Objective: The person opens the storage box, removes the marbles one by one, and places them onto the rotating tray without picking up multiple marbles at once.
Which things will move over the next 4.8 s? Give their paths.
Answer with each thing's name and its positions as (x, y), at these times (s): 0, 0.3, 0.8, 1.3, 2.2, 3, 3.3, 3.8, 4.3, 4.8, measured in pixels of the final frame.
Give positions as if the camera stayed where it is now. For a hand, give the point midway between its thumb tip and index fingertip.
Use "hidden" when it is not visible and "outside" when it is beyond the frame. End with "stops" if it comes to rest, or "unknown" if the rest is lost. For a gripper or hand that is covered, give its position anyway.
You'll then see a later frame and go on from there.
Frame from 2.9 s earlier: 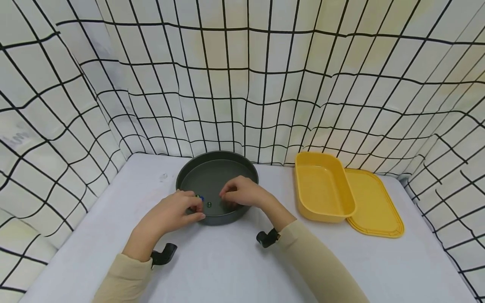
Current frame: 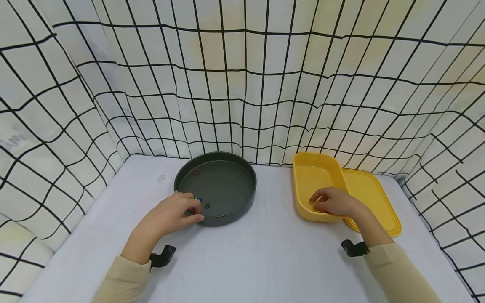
teal green glass marble: hidden hidden hidden hidden hidden (288, 184) (277, 183) (256, 185) (240, 188) (227, 196)
right hand: (302, 204) (297, 206) (294, 205) (294, 206) (294, 190) (278, 180) (266, 180) (246, 181) (230, 185) (218, 191)

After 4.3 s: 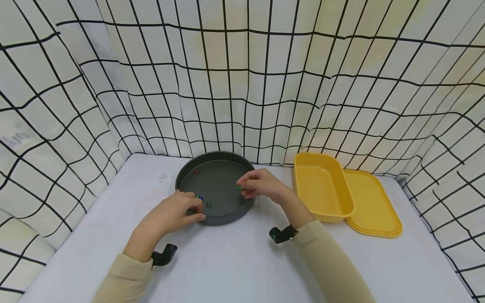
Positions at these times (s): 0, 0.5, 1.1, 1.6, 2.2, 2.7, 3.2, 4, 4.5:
teal green glass marble: (241, 188) (229, 195) (225, 203) (216, 208) (205, 213) hidden hidden hidden hidden
right hand: (231, 184) (219, 191) (216, 201) (217, 199) (236, 191) (265, 186) (285, 188) (297, 199) (295, 203)

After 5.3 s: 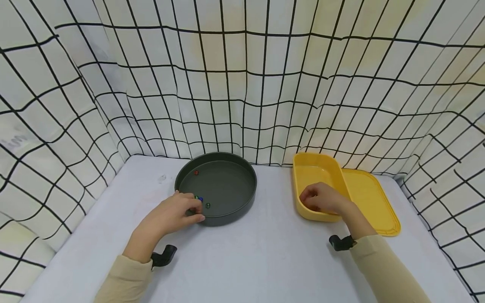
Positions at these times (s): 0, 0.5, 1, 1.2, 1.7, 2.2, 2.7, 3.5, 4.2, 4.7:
green glass marble: hidden (301, 188) (283, 187) (274, 186) (249, 189) (234, 197) (228, 204) hidden hidden hidden
right hand: (293, 201) (290, 183) (272, 182) (263, 182) (239, 184) (222, 191) (216, 197) (220, 196) (257, 189) (286, 189)

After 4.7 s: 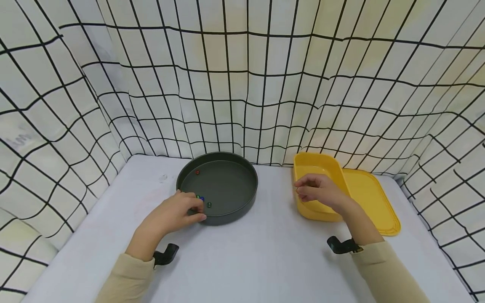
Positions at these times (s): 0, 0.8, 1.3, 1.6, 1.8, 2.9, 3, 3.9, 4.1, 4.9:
red glass marble: hidden hidden hidden (308, 198) (302, 197) (260, 191) (255, 191) (230, 196) (229, 198) hidden
right hand: (287, 188) (296, 202) (294, 204) (294, 203) (293, 198) (243, 182) (239, 183) (221, 195) (220, 197) unknown

